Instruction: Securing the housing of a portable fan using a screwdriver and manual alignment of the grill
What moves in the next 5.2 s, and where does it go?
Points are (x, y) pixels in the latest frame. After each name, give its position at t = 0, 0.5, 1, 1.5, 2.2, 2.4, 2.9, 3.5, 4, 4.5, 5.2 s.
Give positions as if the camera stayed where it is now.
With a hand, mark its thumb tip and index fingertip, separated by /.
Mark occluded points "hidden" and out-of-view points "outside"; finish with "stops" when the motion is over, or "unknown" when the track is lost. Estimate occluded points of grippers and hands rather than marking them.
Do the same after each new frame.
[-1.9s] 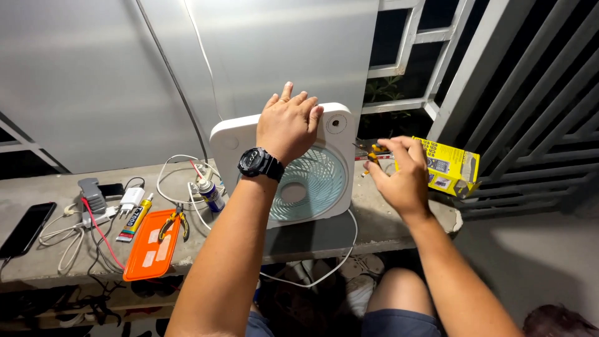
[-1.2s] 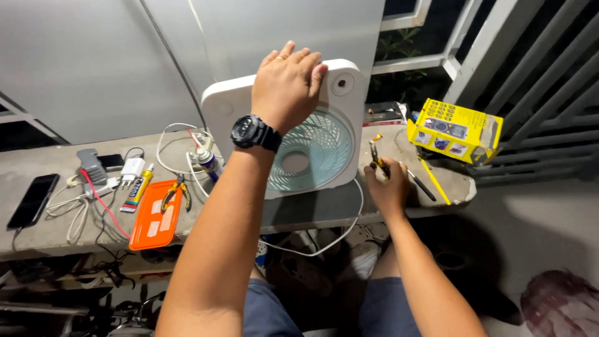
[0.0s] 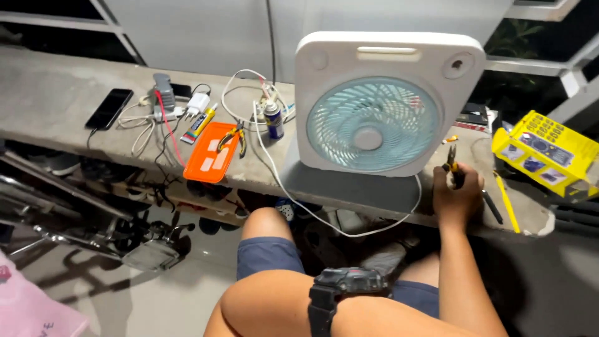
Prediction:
yellow and black long-nose pliers: (453, 167) (430, 170) (434, 169) (430, 163) (431, 164) (431, 164) (435, 161) (441, 162) (446, 161) (448, 161) (442, 162)
left hand: (425, 218)/(482, 218) (337, 201)/(361, 190) (294, 151)/(303, 147) (289, 161)/(292, 155) (295, 165)/(297, 157) (292, 165)/(291, 150) (294, 166)/(298, 151) (296, 167)/(299, 152) (297, 168)/(299, 154) (297, 168)/(299, 154) (306, 169)/(301, 150)
right hand: (437, 168)/(457, 166) (437, 172)/(453, 167) (437, 175)/(453, 169) (446, 179)/(450, 173) stops

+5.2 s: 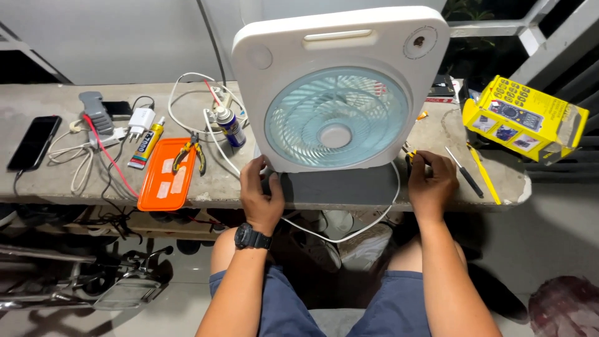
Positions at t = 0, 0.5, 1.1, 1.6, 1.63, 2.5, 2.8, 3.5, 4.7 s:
left hand: (272, 175)/(263, 156) (275, 176)/(264, 156) (274, 177)/(262, 156) (271, 176)/(258, 156) (271, 176)/(258, 157) (266, 177)/(253, 158) (263, 177)/(251, 160) (268, 179)/(255, 161) (277, 179)/(267, 161)
right hand: (419, 155)/(419, 154) (421, 158)/(418, 154) (452, 152)/(446, 142) outside outside (255, 257)/(234, 217) (275, 242)/(254, 206) (394, 188)/(406, 132) (408, 166)/(404, 155)

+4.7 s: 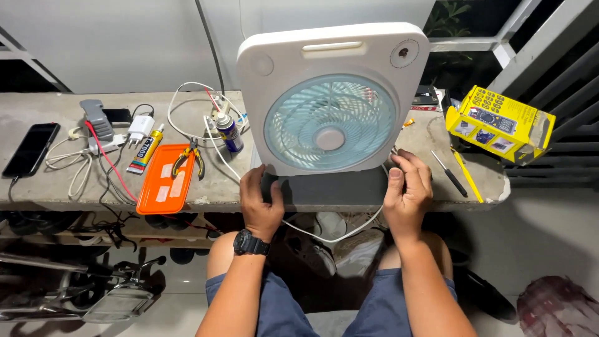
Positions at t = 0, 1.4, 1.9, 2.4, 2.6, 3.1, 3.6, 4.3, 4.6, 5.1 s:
left hand: (273, 183)/(263, 166) (261, 179)/(264, 185) (266, 179)/(261, 186) (280, 179)/(273, 176) (280, 178)/(276, 176) (292, 180)/(290, 176) (292, 180)/(289, 176) (288, 179)/(283, 177) (281, 181)/(277, 179) (275, 182)/(271, 180)
right hand: (396, 167)/(392, 157) (326, 205)/(325, 199) (325, 204)/(325, 199) (378, 179)/(377, 179) (416, 175)/(413, 176) (420, 178)/(419, 180) (414, 178)/(414, 178) (383, 185)/(385, 180) (384, 186)/(389, 176) (400, 186)/(396, 176)

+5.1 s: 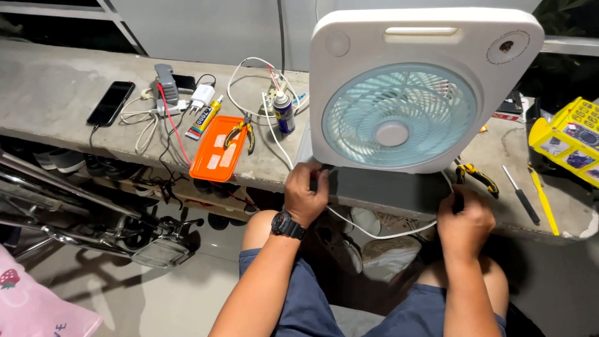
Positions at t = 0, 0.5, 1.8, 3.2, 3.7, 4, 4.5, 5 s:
left hand: (323, 172)/(320, 169) (326, 170)/(322, 167) (323, 166)/(313, 144) stops
right hand: (456, 199)/(455, 187) (417, 182)/(414, 177) (397, 148)/(402, 128) (389, 144)/(400, 125) (394, 140)/(402, 126) (401, 138)/(407, 129) (404, 136)/(406, 134) (401, 136)/(406, 134)

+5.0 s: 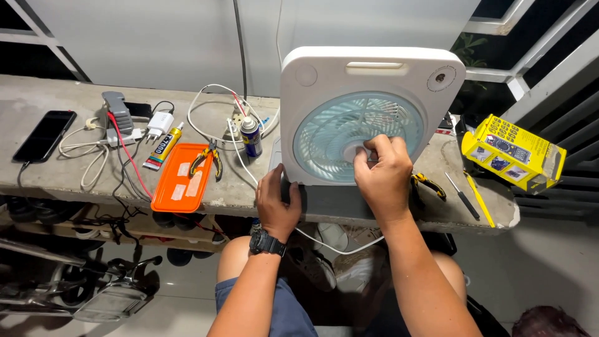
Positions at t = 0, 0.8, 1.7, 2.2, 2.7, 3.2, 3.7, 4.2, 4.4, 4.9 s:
right hand: (362, 152)/(367, 149) (362, 151)/(367, 148) (363, 151)/(367, 150) (357, 155)/(367, 148) (354, 159)/(367, 148) (351, 159)/(367, 148) (352, 161)/(371, 144) (380, 184)/(371, 187) (371, 168)/(374, 173) (365, 168)/(370, 157)

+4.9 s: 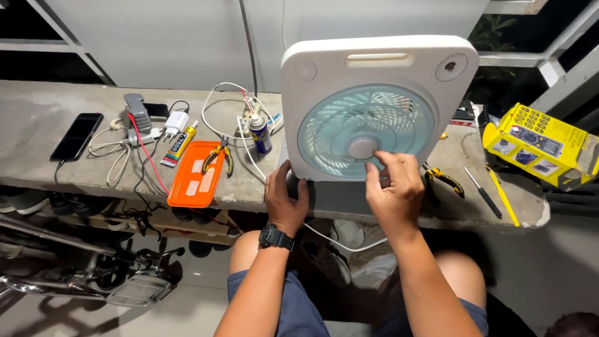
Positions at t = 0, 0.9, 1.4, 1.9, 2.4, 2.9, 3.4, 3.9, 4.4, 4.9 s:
white box fan with light blue grill: (369, 118) (367, 120) (364, 119) (363, 121) (366, 135) (370, 132) (371, 140) (361, 153) (363, 155) (361, 150)
left hand: (301, 180)/(288, 161) (307, 186)/(290, 160) (304, 183)/(290, 160) (301, 188)/(290, 158) (294, 192)/(284, 155) (293, 194)/(287, 153) (292, 181)/(292, 140) (294, 173)/(311, 133) (292, 172)/(310, 143) (291, 171)/(305, 146)
right hand: (372, 163)/(376, 152) (441, 148)/(440, 133) (428, 168)/(429, 150) (422, 162)/(430, 138) (408, 203)/(407, 182) (410, 200)/(415, 184) (391, 226)/(401, 194) (339, 257)/(370, 227) (340, 257)/(370, 231) (345, 252)/(374, 219)

